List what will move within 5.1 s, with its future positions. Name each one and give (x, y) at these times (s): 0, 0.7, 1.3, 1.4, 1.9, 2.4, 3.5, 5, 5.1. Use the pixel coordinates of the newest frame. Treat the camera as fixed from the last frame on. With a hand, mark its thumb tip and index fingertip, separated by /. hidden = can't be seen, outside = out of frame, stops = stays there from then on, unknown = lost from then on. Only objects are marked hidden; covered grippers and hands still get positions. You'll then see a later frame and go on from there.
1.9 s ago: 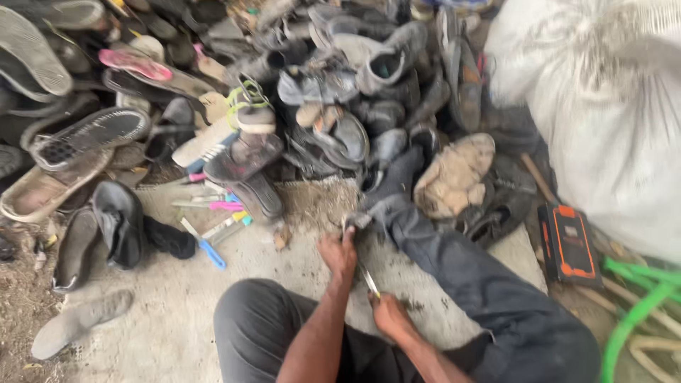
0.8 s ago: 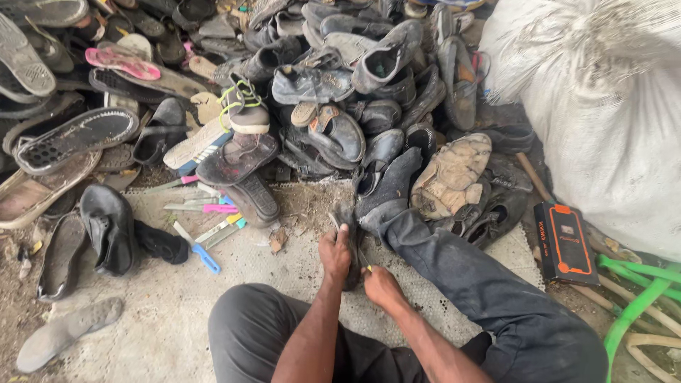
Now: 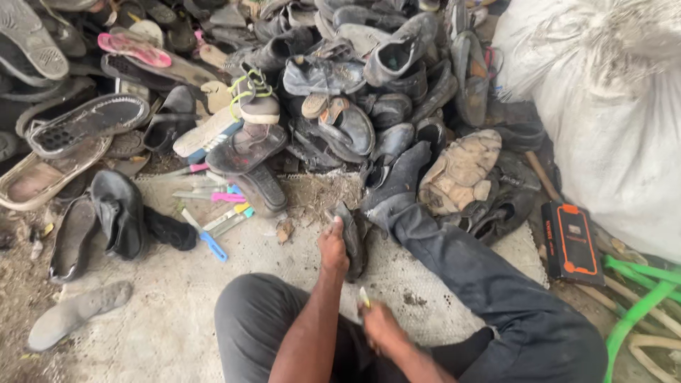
yellow-handled knife: (365, 299) (365, 309) (363, 245) (362, 232) (178, 296) (388, 266) hidden (365, 259) (371, 272)
worn dark shoe with brown gridded sole: (352, 245) (356, 248) (349, 246) (346, 245) (357, 248) (360, 252) (359, 253) (372, 247) (373, 248)
dark grey insole: hidden hidden hidden (352, 235) (101, 329) (78, 352) stops
left hand: (337, 219)/(345, 224) (320, 225)/(334, 225) (317, 222)/(321, 238) (315, 222)/(320, 239) (322, 223)/(317, 237) (356, 227)/(349, 238) (354, 226)/(347, 228) (338, 252)/(333, 252) (335, 257)/(332, 255)
right hand: (359, 297)/(359, 312) (361, 313)/(359, 326) (353, 251)/(365, 245) (357, 248)/(369, 245) (195, 322)/(193, 297) (390, 275)/(393, 280) (374, 238)/(366, 223) (379, 271)/(367, 257) (382, 281)/(371, 263)

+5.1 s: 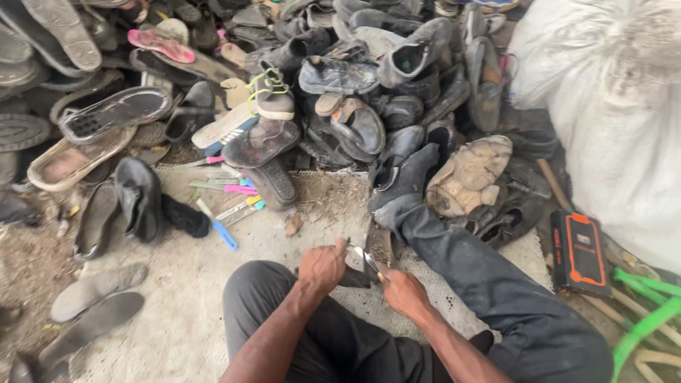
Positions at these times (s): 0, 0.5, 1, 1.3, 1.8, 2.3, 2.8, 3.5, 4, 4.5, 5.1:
yellow-handled knife: (375, 268) (367, 273) (405, 300) (419, 279) (429, 263) (408, 268) (399, 274) (402, 283) stops
worn dark shoe with brown gridded sole: (379, 246) (375, 247) (380, 248) (380, 248) (383, 244) (318, 215) hidden hidden hidden hidden hidden
dark shoe upper: (352, 277) (353, 278) (339, 256) hidden hidden hidden hidden hidden hidden hidden hidden
ribbed-sole shoe with orange lining: (272, 184) (272, 184) (272, 184) (272, 184) (272, 184) (272, 184) (276, 169) (383, 218) (387, 255) (378, 273) (367, 255)
left hand: (342, 252)/(339, 250) (346, 271)/(346, 265) (319, 257)/(318, 250) (175, 307)/(155, 303) (387, 262)/(370, 267) (280, 248)/(284, 239) (304, 187)/(265, 177) (377, 278)/(361, 250) (375, 258)/(374, 242) (386, 285)/(383, 292) (382, 276)/(364, 235)
right hand: (385, 279)/(377, 261) (385, 277)/(365, 264) (418, 313)/(409, 296) (424, 292)/(425, 273) (433, 276)/(435, 259) (413, 280)/(413, 264) (404, 286)/(404, 270) (419, 253)/(411, 240) (397, 264)/(384, 249) (408, 269)/(393, 274) (358, 266)/(375, 228)

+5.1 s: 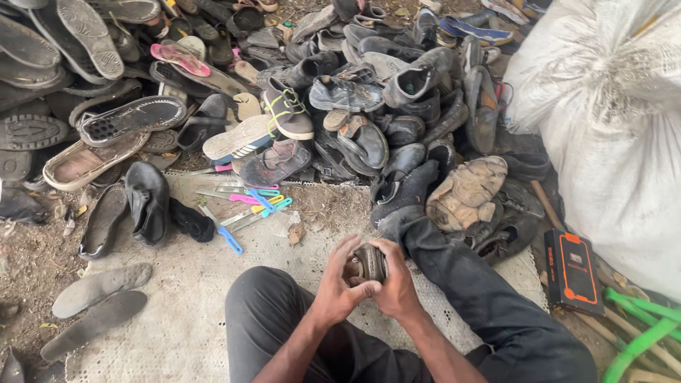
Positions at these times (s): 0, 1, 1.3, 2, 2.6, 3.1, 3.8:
ribbed-sole shoe with orange lining: (366, 266) (346, 260) (350, 272) (313, 262) (323, 267) (339, 265) (338, 259)
dark shoe with reddish markings: (276, 163) (276, 163) (276, 163) (276, 163) (276, 163) (258, 164) (335, 83)
left hand: (379, 287)/(363, 246) (365, 267)/(356, 238) (376, 300)/(377, 269) (303, 262)/(303, 242) (328, 250)/(322, 238) (350, 274)/(352, 262) (351, 267)/(352, 256)
right hand: (357, 277)/(374, 240) (340, 211)/(334, 195) (305, 228)/(297, 213) (352, 255)/(352, 243) (365, 257)/(367, 248) (278, 173)/(258, 155) (337, 122)/(338, 86)

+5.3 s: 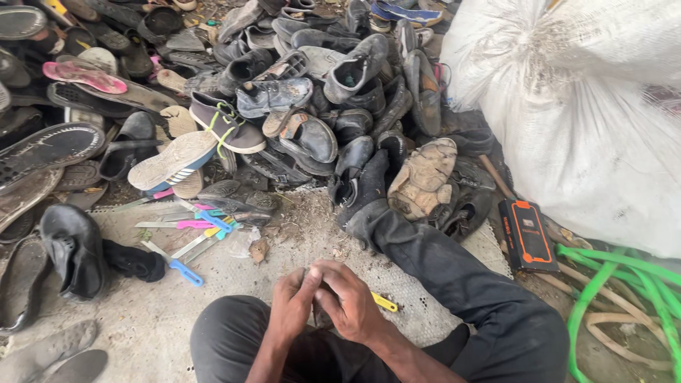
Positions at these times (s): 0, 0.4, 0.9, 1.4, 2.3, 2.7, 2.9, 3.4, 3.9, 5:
yellow-handled knife: (382, 302) (382, 302) hidden hidden hidden (358, 291) (356, 287) (376, 289) (349, 287) (360, 284)
ribbed-sole shoe with orange lining: (320, 306) (338, 298) (342, 297) (339, 287) (352, 22) (345, 31) stops
dusty dark lace-up shoe: (238, 200) (238, 200) (238, 200) (238, 200) (238, 200) (233, 205) (230, 204) (306, 251) (296, 255) (323, 246)
left hand: (316, 272)/(315, 290) (326, 263)/(333, 279) (341, 273)/(340, 291) (324, 256)/(333, 270) (233, 230)/(241, 235) (241, 220)/(233, 219) (244, 229)/(238, 221) (317, 264)/(310, 260) (304, 266)/(302, 262) (327, 254)/(321, 259)
right hand: (320, 289)/(316, 267) (339, 274)/(330, 254) (346, 272)/(337, 263) (338, 284)/(336, 258) (347, 296)/(353, 277) (368, 304)/(371, 298) (363, 298)/(369, 295) (375, 299)/(379, 299) (342, 300)/(343, 292) (357, 286)/(359, 274)

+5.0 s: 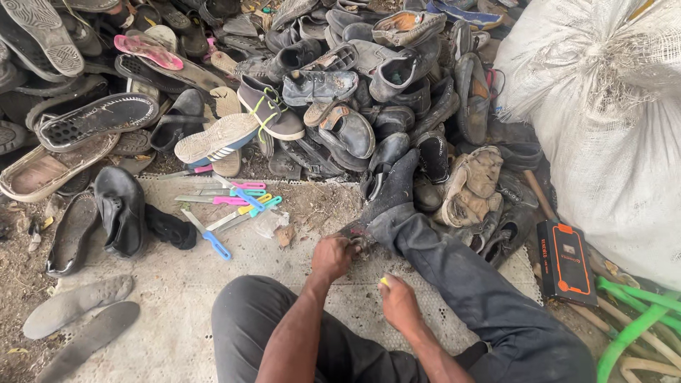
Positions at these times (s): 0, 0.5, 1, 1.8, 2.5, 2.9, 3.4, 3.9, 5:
yellow-handled knife: (383, 281) (360, 237) (359, 247) (352, 270) (359, 268) (355, 290) (348, 300) (377, 323) (410, 307)
dusty dark lace-up shoe: (352, 237) (354, 237) (355, 241) (353, 237) (356, 243) (358, 241) (360, 240) (364, 239) (385, 246)
left hand: (355, 246)/(348, 250) (353, 244)/(347, 248) (353, 240)/(345, 245) (351, 241)/(345, 247) (356, 243)/(353, 250) (358, 243)/(355, 251) (357, 238)/(352, 244) (354, 278)/(367, 256) (391, 279)/(385, 260)
right hand: (380, 282)/(383, 271) (363, 260)/(367, 253) (360, 255)/(355, 259) (347, 273)/(344, 275) (354, 274)/(348, 279) (350, 293)/(344, 294) (344, 297)/(335, 297) (369, 331)/(370, 338) (408, 308)/(399, 302)

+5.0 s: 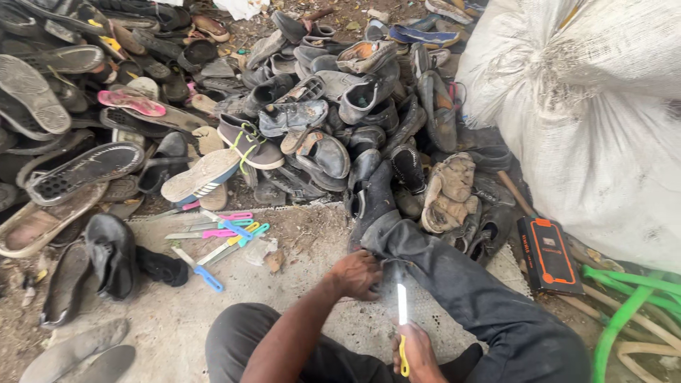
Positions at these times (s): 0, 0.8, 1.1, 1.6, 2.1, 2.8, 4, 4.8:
yellow-handled knife: (403, 324) (398, 312) (386, 311) (387, 310) (384, 291) (376, 309) (375, 311) (391, 324)
left hand: (380, 298)/(373, 280) (376, 277)/(377, 279) (373, 275)/(373, 276) (371, 278)/(371, 278) (368, 278)/(369, 277) (368, 278)/(368, 276) (372, 283)/(373, 276) (374, 291)/(376, 291)
right hand: (401, 326)/(392, 321) (395, 312)/(388, 315) (384, 315)/(378, 317) (385, 314)/(388, 313) (385, 297)/(384, 304) (373, 317)/(379, 314) (373, 321)/(378, 316) (388, 335)/(389, 333)

